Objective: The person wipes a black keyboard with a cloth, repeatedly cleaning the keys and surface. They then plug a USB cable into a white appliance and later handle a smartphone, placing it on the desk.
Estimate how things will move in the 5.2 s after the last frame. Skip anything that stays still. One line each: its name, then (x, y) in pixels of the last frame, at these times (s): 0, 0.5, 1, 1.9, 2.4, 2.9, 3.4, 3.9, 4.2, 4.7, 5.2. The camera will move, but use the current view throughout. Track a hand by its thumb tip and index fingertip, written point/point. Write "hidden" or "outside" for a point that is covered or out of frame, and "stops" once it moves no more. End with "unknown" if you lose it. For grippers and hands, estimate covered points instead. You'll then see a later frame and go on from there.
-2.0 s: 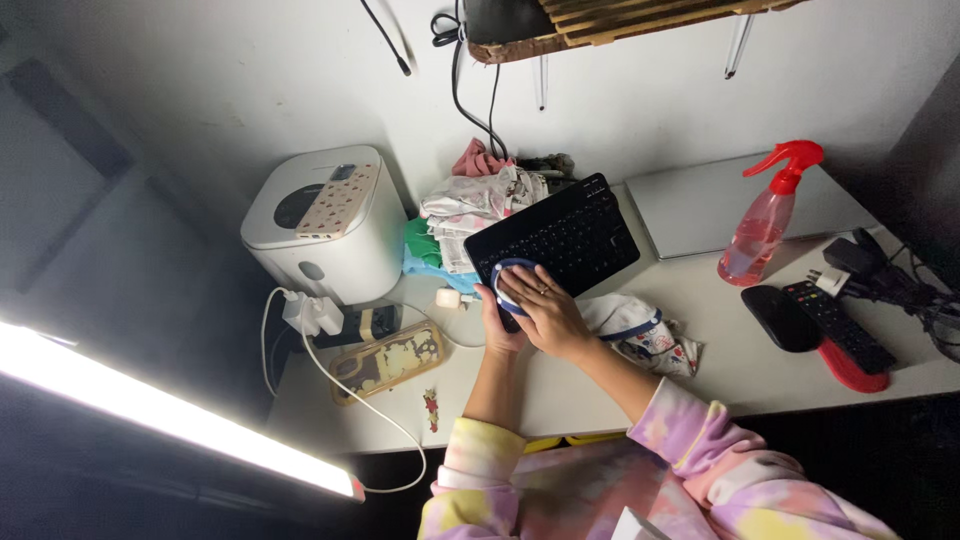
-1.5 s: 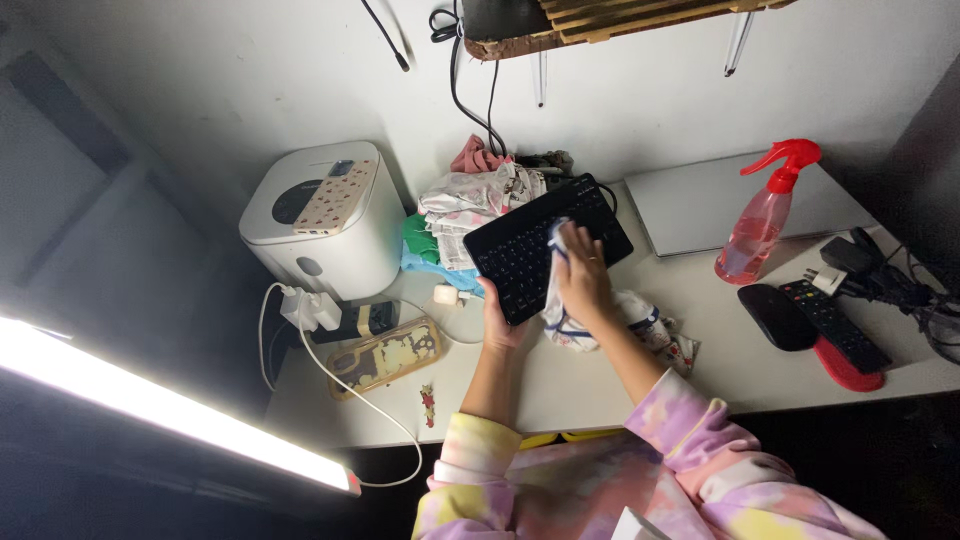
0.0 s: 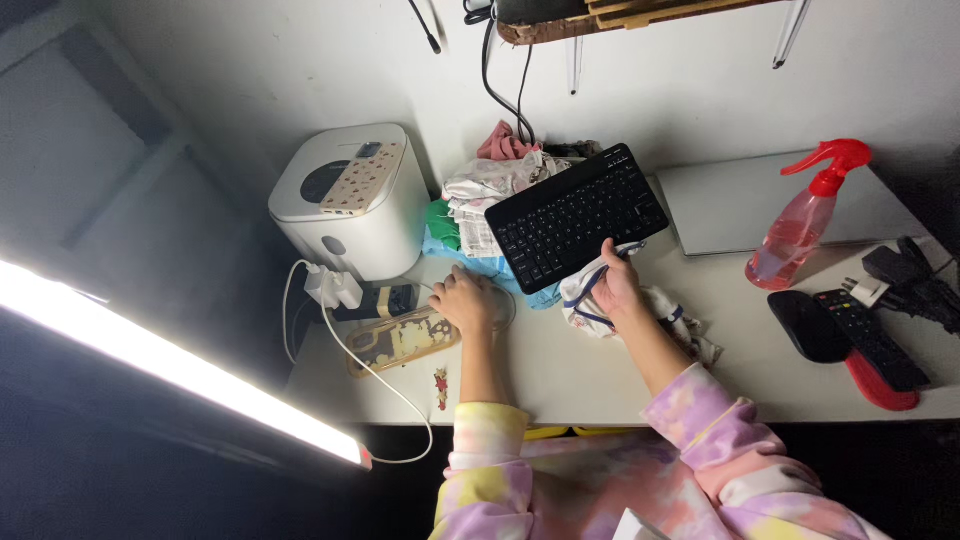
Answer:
small pink charger with white cable: hidden (472, 276) (459, 261) (502, 272) (500, 273) (465, 263) (398, 195) (335, 172) (337, 188) stops
left hand: (479, 278)/(459, 273) (479, 277)/(458, 261) (459, 267)/(453, 244) (483, 271)/(490, 259) (492, 273)/(489, 260) (466, 260)/(462, 247) (412, 205)/(385, 187) (352, 172)/(322, 169) (352, 187)/(323, 184) (343, 184)/(331, 179) (352, 181)/(353, 177)

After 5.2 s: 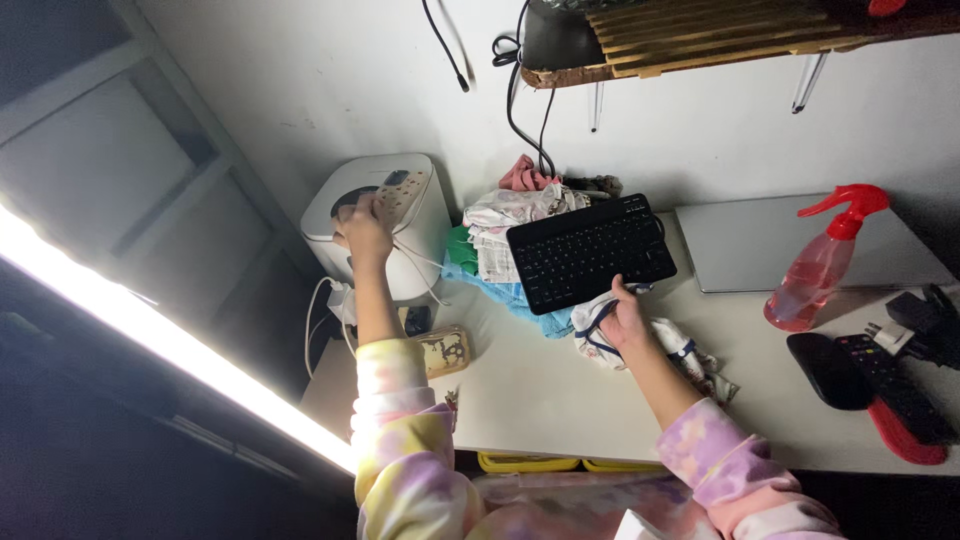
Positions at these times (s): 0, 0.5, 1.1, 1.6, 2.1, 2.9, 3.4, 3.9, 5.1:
small pink charger with white cable: (366, 210) (362, 204) (427, 177) (382, 181) (363, 211) (365, 220) (369, 213) (378, 214) (382, 213)
left hand: (377, 204)/(378, 201) (366, 185)/(364, 199) (440, 181)/(424, 168) (399, 175)/(367, 173) (379, 207)/(349, 209) (375, 201)/(359, 199) (357, 220)/(336, 202) (388, 222)/(374, 207) (397, 232)/(378, 203)
right hand: (618, 275)/(603, 269) (618, 275)/(603, 268) (618, 273)/(604, 267) (618, 274)/(606, 267) (619, 275)/(604, 268) (619, 276)/(603, 275) (618, 273)/(604, 269) (617, 273)/(602, 269) (594, 293)/(599, 293)

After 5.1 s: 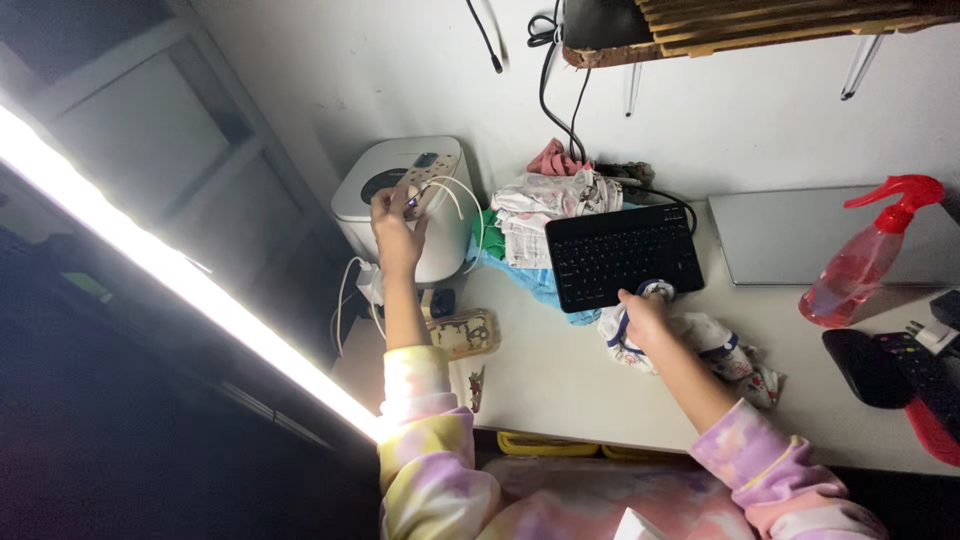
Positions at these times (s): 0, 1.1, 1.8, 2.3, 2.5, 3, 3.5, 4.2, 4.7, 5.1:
white cloth with navy trim: (678, 337) (619, 352) stops
small pink charger with white cable: (411, 198) (407, 195) (468, 229) (495, 217) (497, 206) (413, 179) (388, 192) (404, 182) (396, 179) (389, 173)
left hand: (425, 218)/(408, 188) (411, 205)/(399, 185) (464, 232)/(457, 219) (496, 227)/(483, 211) (500, 216)/(484, 197) (420, 192)/(403, 174) (391, 195)/(378, 186) (390, 197)/(388, 188) (398, 195)/(376, 174) (385, 178)/(373, 170)
right hand: (620, 289)/(625, 289) (599, 276)/(642, 231) (506, 249)/(505, 232) (558, 181)/(549, 180) (573, 162)/(569, 151) (505, 164)/(498, 139) (467, 204)/(449, 168) (478, 197)/(470, 161) (479, 201)/(465, 171) (475, 189)/(475, 173)

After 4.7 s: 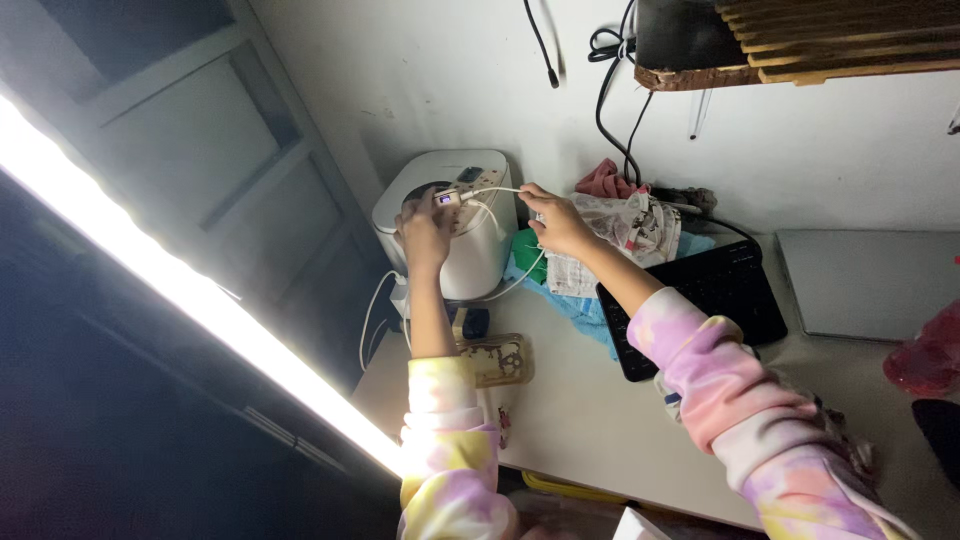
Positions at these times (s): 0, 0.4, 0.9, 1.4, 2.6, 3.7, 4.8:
small pink charger with white cable: (447, 197) (441, 190) (448, 183) (472, 173) (453, 197) (462, 133) (440, 204)
left hand: (448, 213)/(428, 190) (438, 197)/(427, 188) (448, 191)/(437, 175) (492, 183)/(457, 154) (451, 214)/(460, 194) (472, 156)/(455, 135) (457, 208)/(433, 200)
right hand: (530, 223)/(519, 192) (526, 210)/(527, 193) (520, 188)/(512, 177) (506, 226)/(489, 221) (529, 263)/(525, 259) (488, 273)/(491, 239) (538, 197)/(536, 168)

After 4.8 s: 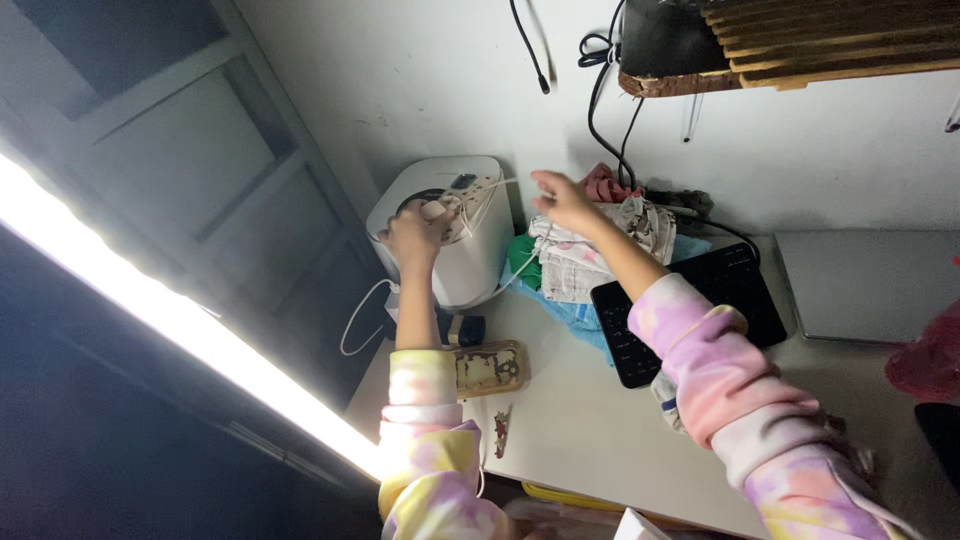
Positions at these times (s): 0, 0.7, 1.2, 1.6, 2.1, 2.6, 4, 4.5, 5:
black keyboard: (689, 314) (689, 314) (689, 314) (689, 314) (689, 314) (689, 314) (698, 323) (710, 329) (717, 334)
white cloth with navy trim: (669, 399) (669, 399) (669, 399) (669, 399) (669, 399) (669, 399) (743, 370) (746, 366) (756, 373)
left hand: (452, 216)/(428, 207) (425, 199)/(420, 197) (410, 196)/(420, 207) (398, 195)/(402, 198) (474, 225)/(472, 214) (582, 294)/(581, 290) (612, 314)/(629, 306) (618, 318)/(634, 306) (622, 321)/(634, 305)
right hand: (533, 204)/(531, 175) (523, 234)/(512, 208) (529, 236)/(518, 221) (530, 236)/(522, 226) (559, 258)/(551, 242) (671, 379)/(669, 357) (658, 341)/(662, 298) (659, 339)/(652, 300) (656, 341)/(640, 309)

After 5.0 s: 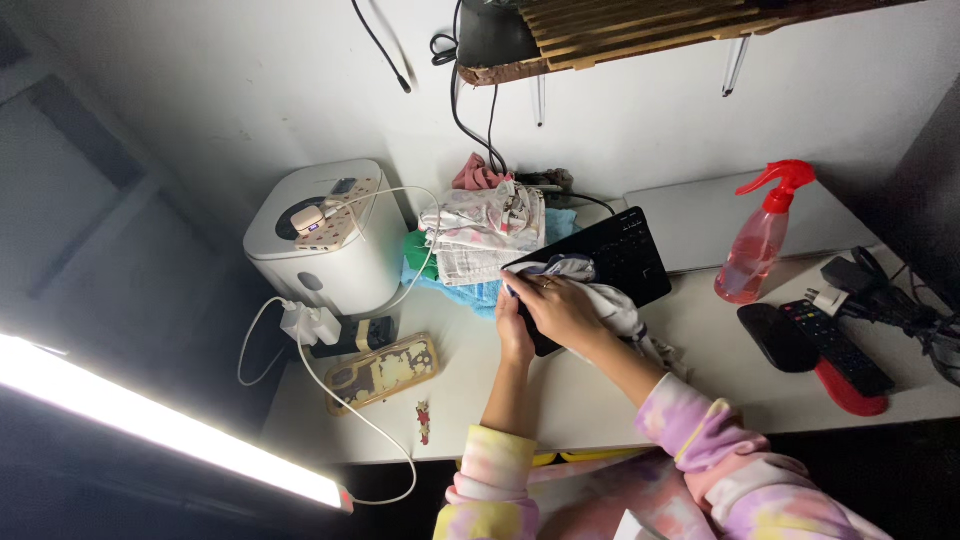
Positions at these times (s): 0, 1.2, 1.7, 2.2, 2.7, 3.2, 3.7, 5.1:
black keyboard: (586, 280) (566, 275) (548, 265) (535, 253) (544, 256) (552, 260) (558, 267) (541, 240)
white cloth with navy trim: (600, 303) (651, 320) (659, 302) (599, 307) (611, 304) (617, 304) (609, 306) (570, 313)
left hand: (508, 287)/(516, 271) (487, 287)/(504, 273) (476, 291)/(494, 272) (458, 298)/(474, 277) (467, 295)/(480, 277) (472, 292)/(485, 274) (480, 289)/(492, 274) (462, 294)/(472, 276)
right hand: (528, 297)/(508, 272) (650, 227)/(650, 236) (603, 250)/(618, 217) (529, 308)/(522, 274) (558, 276)/(563, 238) (555, 283)/(549, 248) (555, 274)/(546, 242) (515, 334)/(497, 319)

